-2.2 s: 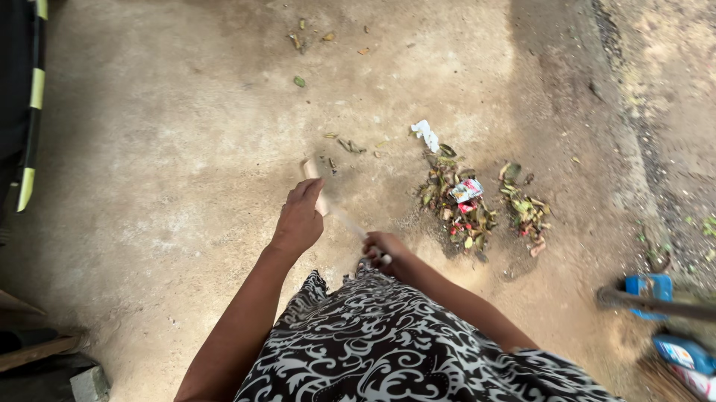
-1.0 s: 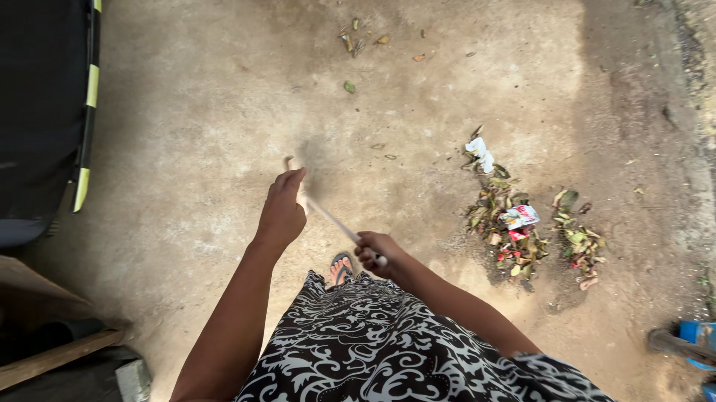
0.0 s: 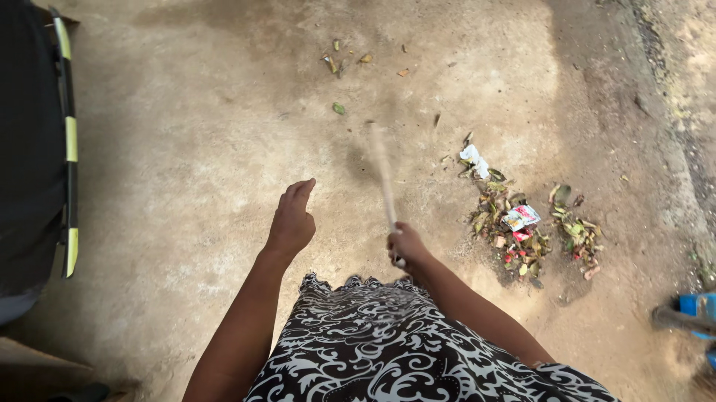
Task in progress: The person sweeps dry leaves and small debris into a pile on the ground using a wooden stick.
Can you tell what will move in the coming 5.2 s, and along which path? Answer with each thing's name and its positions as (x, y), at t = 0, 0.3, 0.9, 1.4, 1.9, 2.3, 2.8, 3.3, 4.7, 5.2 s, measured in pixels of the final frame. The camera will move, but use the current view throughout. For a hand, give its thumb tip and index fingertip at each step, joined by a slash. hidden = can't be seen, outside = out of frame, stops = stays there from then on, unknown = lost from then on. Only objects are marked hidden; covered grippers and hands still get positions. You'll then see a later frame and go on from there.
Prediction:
wooden stick broom: (386, 188) (348, 213) (469, 134) (392, 153) (460, 106) (351, 90) (381, 69) (343, 41) (293, 4) outside
small bunch of dry leaves: (339, 61) (339, 61) (339, 61) (339, 61) (339, 61) (339, 61) (339, 61) (339, 61) (339, 61) (428, 10)
left hand: (301, 215)/(311, 180) (330, 200)/(330, 167) (353, 146)/(363, 115) (380, 121)/(388, 91) (355, 114)/(360, 83) (329, 89)/(337, 61) (287, 51)/(297, 24) (281, 37)/(294, 11) outside outside
right hand: (389, 239)/(394, 226) (385, 232)/(379, 228) (457, 174)/(456, 173) (425, 166)/(418, 174) (449, 145)/(446, 145) (381, 121)/(377, 120) (406, 88)/(401, 97) (359, 76)/(358, 76) (313, 20)/(313, 25) outside/(393, 6)

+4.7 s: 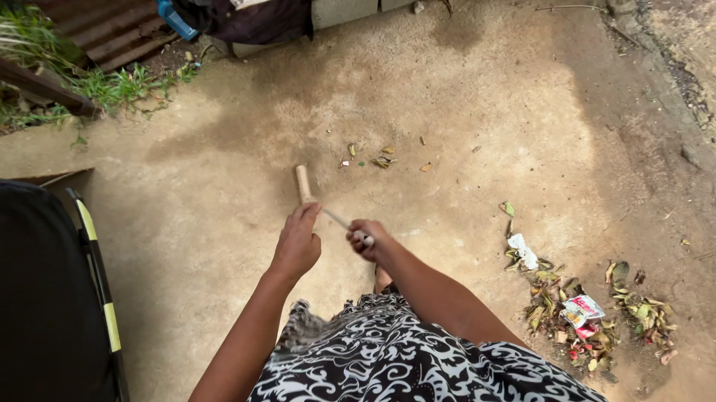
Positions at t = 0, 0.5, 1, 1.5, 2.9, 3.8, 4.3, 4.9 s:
wooden stick broom: (327, 212) (443, 159) (366, 188) (460, 161) (378, 102) (520, 103) (485, 108) (493, 72)
small bunch of dry leaves: (375, 157) (454, 147) (528, 158) stops
left hand: (310, 234)/(316, 203) (337, 186)/(346, 156) (345, 152)/(358, 124) (279, 106)/(299, 78) (306, 76)/(327, 51) (419, 57)/(442, 35) (442, 41)/(466, 19) (435, 25)/(456, 5)
right hand: (351, 225)/(351, 228) (430, 196)/(433, 191) (398, 202)/(393, 205) (435, 191)/(436, 189) (383, 139)/(381, 141) (505, 142)/(503, 142) (512, 138)/(507, 142) (492, 106)/(492, 106)

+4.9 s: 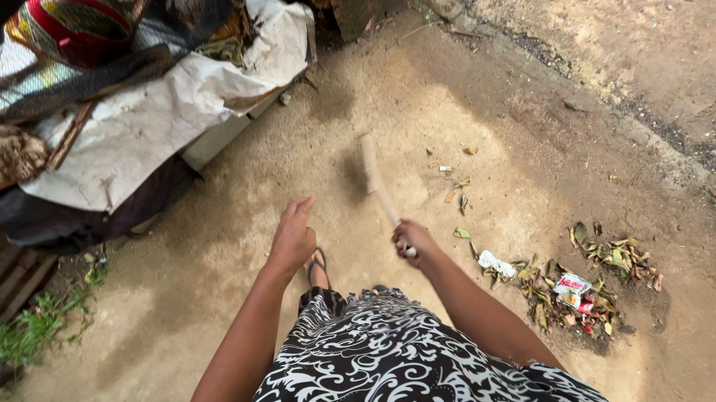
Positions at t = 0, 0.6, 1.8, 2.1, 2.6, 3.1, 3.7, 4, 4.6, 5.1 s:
wooden stick broom: (381, 193) (345, 160) (314, 127) (353, 89) (306, 97) (416, 27) (321, 20) (351, 15) (416, 25) outside
left hand: (302, 230)/(312, 196) (246, 157)/(263, 128) (231, 103)/(249, 78) (244, 86)/(261, 62) (276, 36)/(286, 12) (300, 19)/outside (282, 16)/outside (275, 28)/(283, 5) (306, 2)/outside outside
right hand: (397, 230)/(398, 219) (370, 183)/(368, 188) (344, 153)/(341, 157) (349, 128)/(350, 127) (331, 105)/(327, 112) (409, 54)/(410, 57) (339, 35)/(338, 39) (326, 40)/(328, 40) (420, 42)/(419, 44) (395, 13)/(396, 17)

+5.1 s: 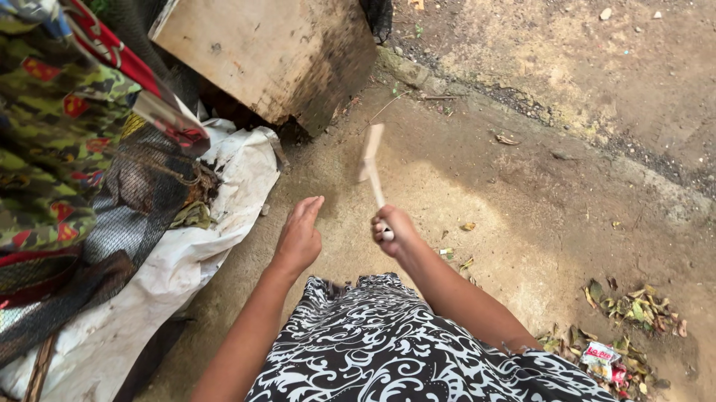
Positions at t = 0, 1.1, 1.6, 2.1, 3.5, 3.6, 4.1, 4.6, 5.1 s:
wooden stick broom: (374, 176) (361, 114) (439, 115) (406, 112) (562, 68) (549, 76) (576, 84) (570, 90) (523, 188)
left hand: (309, 230)/(319, 197) (305, 116)/(325, 91) (323, 96)/(344, 75) (394, 67)/(417, 47) (504, 33)/(529, 15) (512, 32)/(539, 15) (525, 20)/(555, 6) outside (566, 27)/(599, 44)
right hand: (378, 212)/(378, 211) (379, 139)/(372, 141) (412, 147)/(423, 141) (437, 128)/(428, 131) (551, 111)/(552, 105) (565, 115)/(557, 113) (558, 116)/(557, 115) (522, 126)/(520, 126) (471, 183)/(468, 181)

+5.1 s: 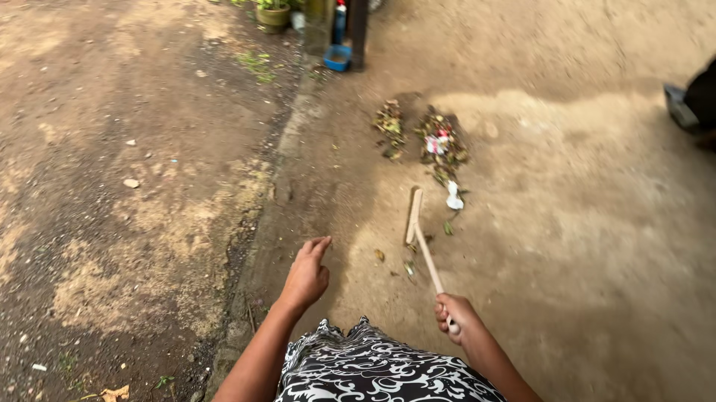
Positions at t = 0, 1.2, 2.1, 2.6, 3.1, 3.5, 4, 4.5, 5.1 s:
wooden stick broom: (425, 251) (394, 312) (449, 306) (386, 259) (540, 312) (464, 270) (532, 256) (505, 251) (543, 224)
small bunch of dry leaves: (407, 262) (407, 262) (407, 262) (354, 186) (328, 191) stops
green leaf: (447, 229) (447, 229) (447, 229) (447, 229) (447, 229) (447, 229) (447, 229) (504, 216) (368, 216)
left hand: (317, 270)/(328, 238) (350, 302)/(368, 276) (323, 256)/(348, 236) (343, 247)/(366, 229) (390, 241)/(409, 224) (435, 240)/(452, 223) (453, 231)/(469, 213) (462, 228)/(477, 210) (472, 196)/(488, 181)
right hand: (438, 297)/(438, 301) (381, 336)/(383, 339) (422, 319)/(424, 317) (390, 305)/(390, 297) (512, 316)/(513, 318) (448, 297)/(446, 296) (515, 289)/(514, 289) (487, 277)/(485, 277) (526, 254)/(529, 255)

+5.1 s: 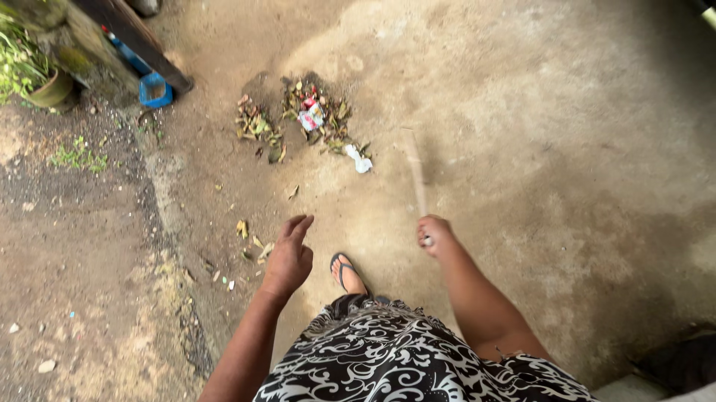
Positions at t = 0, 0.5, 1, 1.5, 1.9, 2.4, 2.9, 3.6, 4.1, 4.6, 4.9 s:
wooden stick broom: (418, 182) (377, 181) (336, 155) (391, 132) (322, 137) (400, 65) (346, 93) (391, 45) (325, 76) (383, 10) (371, 18)
crumpled white paper: (358, 159) (358, 159) (233, 129) (235, 113) (257, 116) (270, 116) (270, 116) (270, 116) (268, 114) (254, 108) (254, 108)
red and white wrapper: (311, 118) (311, 118) (311, 118) (311, 118) (311, 118) (311, 118) (307, 26) (305, 3) (276, 73) (259, 88) (259, 88)
pile of dry leaves and debris: (318, 115) (318, 115) (275, 73) (276, 62) (289, 38) (301, 6) (311, 1) outside (290, 36) (279, 44) (279, 44)
green leaf: (282, 250) (243, 270) (243, 270) (243, 270) (243, 270) (243, 270) (243, 270) (243, 270) (243, 270) (243, 270) hidden
left hand: (301, 250)/(309, 219) (262, 199)/(273, 171) (238, 170)/(247, 142) (230, 165)/(238, 138) (264, 130)/(269, 105) (282, 85)/(285, 62) (292, 76)/(295, 55) (294, 72)/(293, 51) (298, 64)/(297, 43) (285, 26)/(286, 5) (266, 13)/outside
right hand: (420, 222)/(423, 222) (372, 217)/(373, 217) (357, 192)/(359, 189) (388, 156)/(388, 156) (353, 157)/(353, 160) (410, 94)/(406, 101) (363, 120)/(364, 122) (391, 73)/(392, 73) (365, 86)/(362, 90) (394, 34)/(395, 36) (375, 39)/(375, 41)

